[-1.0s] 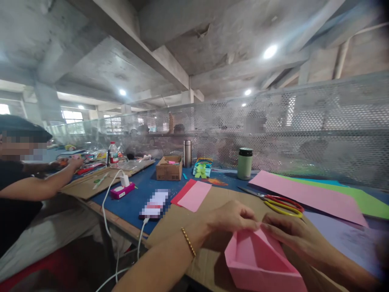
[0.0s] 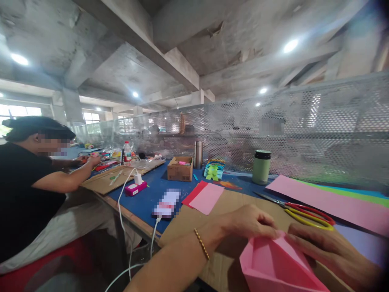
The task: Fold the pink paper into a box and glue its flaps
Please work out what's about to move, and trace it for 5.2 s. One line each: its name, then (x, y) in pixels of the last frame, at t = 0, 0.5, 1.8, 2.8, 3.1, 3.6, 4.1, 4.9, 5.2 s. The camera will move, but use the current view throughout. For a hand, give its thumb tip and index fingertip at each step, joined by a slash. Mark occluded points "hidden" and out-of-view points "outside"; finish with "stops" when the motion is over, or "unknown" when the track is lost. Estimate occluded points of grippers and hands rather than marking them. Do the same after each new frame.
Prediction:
folded pink paper box: (278, 265) (285, 277) (276, 286) (279, 242) (276, 243) (275, 242) (286, 271) (289, 265) (278, 249)
left hand: (282, 238)/(272, 240) (282, 238)/(270, 238) (282, 246)/(267, 245) unknown
right hand: (285, 232)/(302, 251) (286, 233)/(308, 256) (288, 246)/(302, 260) (297, 221)/(311, 244) (294, 223)/(310, 247) (293, 223)/(309, 247) (295, 219)/(292, 230) (297, 222)/(308, 244) (299, 234)/(287, 230)

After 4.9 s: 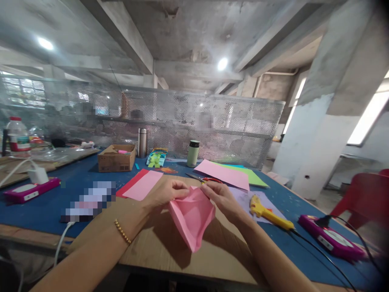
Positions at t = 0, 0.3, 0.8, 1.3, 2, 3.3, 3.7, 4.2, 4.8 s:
folded pink paper box: (193, 217) (188, 208) (189, 210) (188, 204) stops
left hand: (192, 192)/(191, 195) (191, 186)/(189, 189) (190, 183)/(186, 194) (188, 178)/(187, 188) (189, 182)/(187, 188) (191, 185)/(192, 186) stops
right hand: (201, 186)/(205, 199) (200, 194)/(196, 193) (194, 185)/(192, 187) (190, 178)/(187, 182) (189, 183)/(191, 186) (196, 184)/(196, 187) (197, 186)/(193, 185) (198, 189)/(192, 186) (204, 176)/(199, 177)

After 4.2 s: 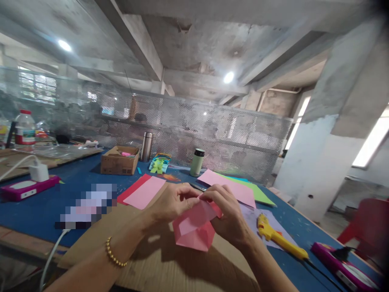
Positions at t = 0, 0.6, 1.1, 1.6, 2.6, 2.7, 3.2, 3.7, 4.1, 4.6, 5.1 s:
folded pink paper box: (195, 225) (196, 221) (195, 223) (194, 220) (194, 224) (195, 225) (197, 222) (197, 219) (192, 207) (195, 219) (195, 213)
left hand: (200, 200)/(203, 199) (199, 198)/(202, 198) (198, 195)/(199, 198) (197, 192)/(198, 195) (198, 193)/(196, 198) (199, 194)/(196, 200) (195, 190)/(193, 195) (194, 189)/(187, 197) (188, 184)/(179, 189) (196, 197)/(185, 201) (201, 197)/(202, 192)
right hand: (207, 204)/(201, 201) (214, 191)/(210, 192) (202, 193)/(205, 201) (199, 194)/(204, 202) (202, 194)/(204, 204) (201, 195)/(205, 205) (204, 189)/(200, 199) (210, 186)/(202, 197) (209, 193)/(201, 197) (205, 197)/(204, 203) (209, 195)/(208, 200)

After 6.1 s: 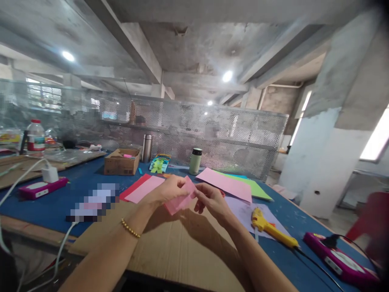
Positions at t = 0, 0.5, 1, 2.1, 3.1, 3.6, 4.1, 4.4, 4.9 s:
folded pink paper box: (181, 197) (180, 194) (179, 194) (193, 187) (196, 189) (195, 192) (195, 189) (194, 189) (195, 192)
left hand: (190, 192)/(187, 194) (186, 190)/(185, 190) (190, 193)/(188, 194) (194, 186)/(191, 188) (198, 192)/(195, 194) (195, 191)/(196, 195) (194, 189)/(195, 192) (192, 186)/(192, 188) (194, 188)/(195, 191)
right hand: (193, 189)/(192, 194) (193, 192)/(193, 196) (192, 191)/(192, 195) (198, 184)/(196, 190) (199, 193)/(199, 196) (198, 193)/(199, 195) (198, 187)/(200, 192) (201, 186)/(199, 186) (198, 189)/(197, 191)

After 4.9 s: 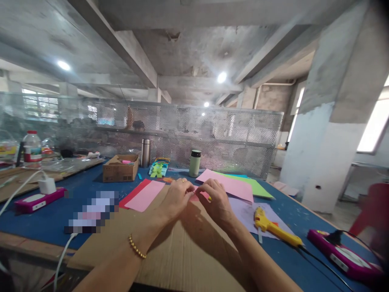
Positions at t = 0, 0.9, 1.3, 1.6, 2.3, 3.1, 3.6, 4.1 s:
folded pink paper box: (195, 195) (198, 198) (199, 205) (198, 212) (199, 210) (198, 179) (188, 213) (193, 228)
left hand: (194, 191)/(195, 194) (195, 189)/(197, 192) (196, 188)/(197, 192) (196, 186)/(197, 190) (197, 186)/(197, 190) (191, 182)/(193, 177) (184, 182)/(184, 192) (188, 217)/(187, 212)
right hand: (198, 192)/(197, 194) (198, 192)/(196, 189) (200, 189)/(199, 194) (201, 188)/(200, 191) (204, 188)/(200, 190) (204, 186)/(204, 198) (204, 209)/(208, 219) (200, 215)/(199, 215)

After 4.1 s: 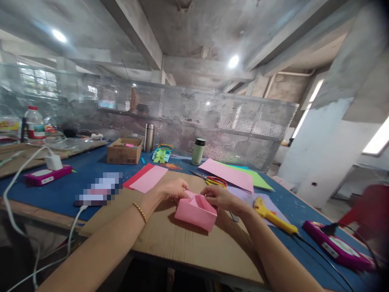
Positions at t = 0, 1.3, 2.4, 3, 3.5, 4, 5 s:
folded pink paper box: (196, 211) (196, 219) hidden (193, 183) (190, 186) (190, 185) (194, 185)
yellow hot glue gun: (272, 217) (272, 217) (272, 217) (272, 217) (263, 188) (253, 154) (229, 181)
right hand: (203, 200)/(202, 200) (202, 198)/(199, 200) (269, 193)/(260, 195) unknown

